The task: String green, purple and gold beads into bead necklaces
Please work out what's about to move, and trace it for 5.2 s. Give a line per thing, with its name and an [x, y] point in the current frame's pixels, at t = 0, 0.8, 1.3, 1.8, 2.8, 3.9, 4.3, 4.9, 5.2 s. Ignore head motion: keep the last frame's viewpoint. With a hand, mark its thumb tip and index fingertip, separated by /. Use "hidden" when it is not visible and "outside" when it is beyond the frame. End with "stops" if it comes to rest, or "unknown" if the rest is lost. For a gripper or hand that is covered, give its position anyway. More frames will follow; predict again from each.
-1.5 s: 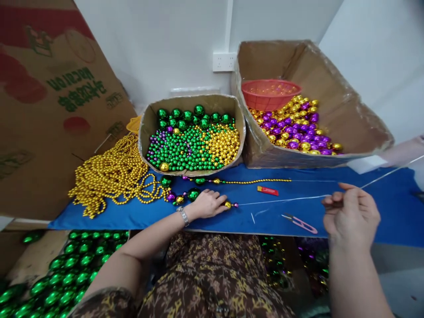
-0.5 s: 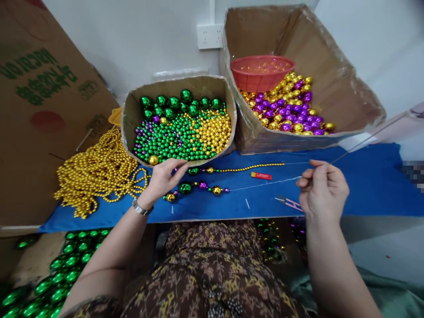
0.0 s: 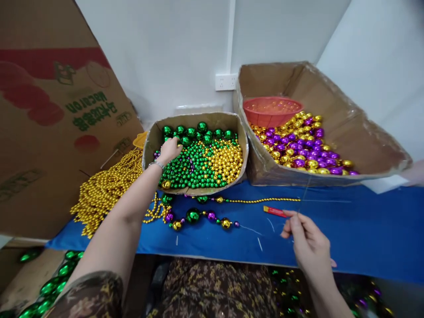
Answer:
long beading needle: [304, 194] [245, 196] [234, 206] [232, 218] [234, 218] [237, 205] [234, 206] [234, 206] [238, 206]
large green bead: hidden [196, 154] [212, 182] [214, 185] [225, 201] [242, 213] stops
small gold bead: hidden hidden hidden hidden hidden hidden [219, 183] [223, 189] [233, 200]
left hand: [182, 145]/[179, 140] [195, 150]/[194, 150] [207, 174]/[210, 174] [206, 175]/[211, 175] [225, 198]/[223, 187] [205, 168]/[208, 167] [218, 182]/[220, 178] [225, 190]/[224, 185] [234, 201]/[233, 197]
right hand: [292, 216]/[284, 213] [254, 217]/[244, 211] [248, 229]/[238, 219] [246, 238]/[235, 229] [243, 236]/[235, 231] [251, 230]/[245, 232] [248, 230]/[243, 234] [250, 229]/[244, 230] [252, 226]/[247, 227]

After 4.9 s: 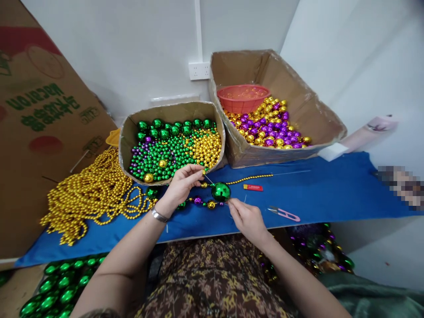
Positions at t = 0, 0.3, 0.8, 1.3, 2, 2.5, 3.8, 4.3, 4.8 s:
long beading needle: [216, 187] [219, 187] [220, 189] [221, 189] [214, 179] [226, 169] [208, 179] [208, 179] [209, 182]
small gold bead: [203, 172] [213, 182] [214, 183] [216, 185] hidden hidden hidden hidden hidden
medium purple bead: [148, 140] [148, 140] [148, 140] [148, 140] [148, 140] hidden [192, 157] [192, 159] [195, 167]
left hand: [204, 173]/[204, 169] [214, 182]/[213, 179] [214, 179]/[216, 181] [216, 182]/[219, 183] [204, 170]/[209, 170] [159, 128]/[153, 131] [190, 154]/[191, 153] [192, 158]/[192, 155] [201, 171]/[192, 155]
right hand: [231, 203]/[227, 207] [232, 201]/[228, 204] [233, 201]/[228, 204] [232, 200]/[229, 203] [224, 188]/[217, 186] [230, 185]/[225, 181] [221, 193]/[213, 189] [221, 193]/[213, 190] [222, 195]/[215, 192]

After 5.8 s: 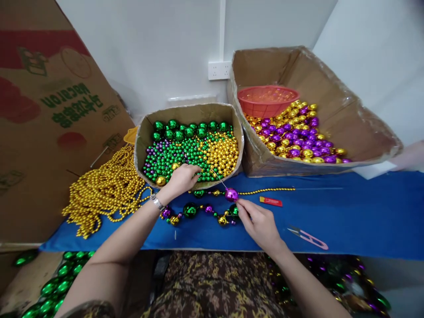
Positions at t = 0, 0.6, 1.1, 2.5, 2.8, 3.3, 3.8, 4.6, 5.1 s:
long beading needle: [225, 186] [219, 189] [218, 188] [215, 191] [217, 190] [222, 191] [228, 192] [233, 190] [227, 192]
medium purple bead: [231, 195] [227, 198] [226, 197] [223, 201] [224, 199] [228, 196] [234, 201] [240, 200] [235, 200]
small green bead: hidden [201, 164] [202, 171] [215, 191] [217, 189] [220, 188] [227, 192] [233, 189] [226, 191]
medium gold bead: [176, 166] [176, 166] [176, 166] [202, 171] [208, 177] [212, 181] [221, 184] [226, 181] [219, 183]
left hand: [199, 173]/[201, 172] [202, 165]/[202, 165] [201, 166]/[205, 168] [200, 167]/[197, 163] [211, 178]/[202, 166] [216, 184]/[207, 168] [205, 168]/[209, 164] [188, 162]/[191, 159] [204, 166]/[207, 163]
right hand: [240, 205]/[233, 200] [235, 207]/[229, 203] [235, 208]/[229, 204] [232, 209]/[226, 208] [232, 209]/[226, 207] [236, 206]/[233, 201] [240, 207]/[236, 193] [245, 207]/[242, 192] [243, 207]/[239, 192]

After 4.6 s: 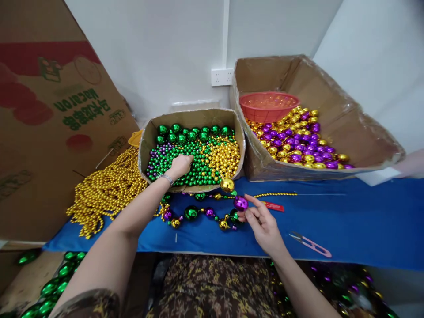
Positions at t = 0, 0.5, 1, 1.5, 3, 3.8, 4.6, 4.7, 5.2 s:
long beading needle: [235, 194] [228, 196] [230, 196] [252, 193] [306, 191] [346, 192] [309, 193] [318, 195] [384, 206]
multicolored bead necklace strand: [191, 213] [191, 213] [191, 213] [191, 213] [194, 213] [184, 214] [182, 214] [179, 213] [174, 214]
large green bead: [235, 216] [235, 216] [235, 216] [235, 216] [235, 216] [235, 216] [235, 216] [233, 217] [223, 217]
medium purple bead: [241, 204] [238, 205] [241, 204] [264, 202] [264, 226] [264, 226] [264, 226] [259, 226] hidden
small green bead: [234, 193] [230, 195] [233, 195] [257, 195] [273, 229] stops
medium gold bead: [227, 185] [221, 187] [223, 188] [246, 187] [248, 221] stops
small purple bead: hidden [208, 171] [213, 175] [244, 180] [294, 232] stops
left hand: [190, 165]/[193, 163] [206, 170]/[209, 167] [211, 175]/[214, 169] [242, 179]/[238, 175] [252, 224]/[255, 208] [216, 227]/[217, 208] [217, 227]/[221, 212] [242, 234]/[247, 217] [256, 227]/[252, 223]
right hand: [246, 211]/[243, 196] [244, 211]/[240, 197] [246, 211]/[242, 197] [265, 206]/[261, 191] [303, 205]/[291, 203] [329, 208]/[321, 208] [303, 214]/[292, 212] [307, 215]/[295, 212] [345, 215]/[339, 216]

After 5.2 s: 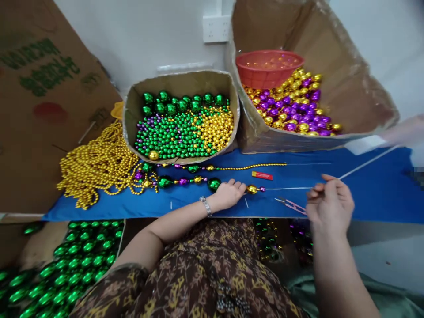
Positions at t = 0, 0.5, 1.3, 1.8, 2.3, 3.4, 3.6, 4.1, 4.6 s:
long beading needle: [364, 164] [353, 162] [300, 154] [258, 158] [230, 165] [233, 177] [231, 166] [237, 163] [233, 163]
multicolored bead necklace strand: [165, 182] [161, 184] [165, 170] stops
large green bead: [214, 185] [208, 188] [199, 189] stops
large green bead: hidden hidden hidden hidden [211, 140] [229, 168] [241, 176] [247, 173] [243, 172]
left hand: [245, 192]/[242, 190] [237, 200]/[235, 187] [192, 144]/[188, 142] [200, 110]/[200, 100] [203, 129]/[209, 133] [229, 170]/[226, 157] [217, 159]/[218, 152] [198, 142]/[200, 141] [214, 141]/[216, 138]
right hand: [328, 174]/[321, 177] [328, 166]/[322, 172] [286, 170]/[279, 169] [259, 175]/[253, 173] [243, 182]/[236, 179] [242, 187]/[236, 185] [248, 186]/[243, 189] [254, 185]/[249, 188] [252, 184]/[246, 186]

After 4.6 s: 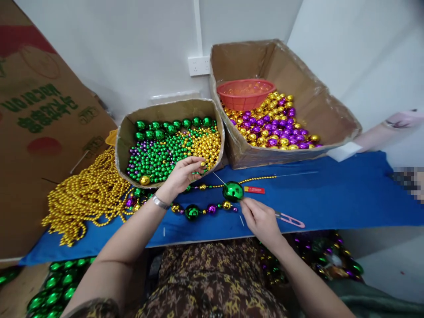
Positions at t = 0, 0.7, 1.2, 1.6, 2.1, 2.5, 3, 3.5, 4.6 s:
long beading needle: [223, 183] [223, 183] [240, 196] [244, 200] [245, 193] [252, 171] [303, 167] [285, 175] [236, 182]
large green bead: [233, 192] [232, 192] [241, 196] [245, 201] [243, 209] [244, 204] [239, 197] [240, 205] [240, 205]
small gold bead: [203, 164] [212, 173] [232, 190] [236, 198] hidden hidden hidden [259, 200] hidden
left hand: [202, 163]/[204, 161] [213, 173]/[214, 170] [233, 189]/[231, 187] [235, 195]/[237, 195] [243, 192]/[247, 189] [252, 208]/[255, 201] [255, 195]/[253, 190] [278, 141]/[279, 142] [225, 154]/[222, 152]
right hand: [243, 203]/[238, 206] [245, 203]/[241, 204] [249, 203]/[245, 204] [250, 205]/[246, 202] [243, 199]/[239, 195] [256, 184]/[248, 186] [296, 179]/[283, 178] [280, 186]/[271, 184] [248, 200]/[240, 196]

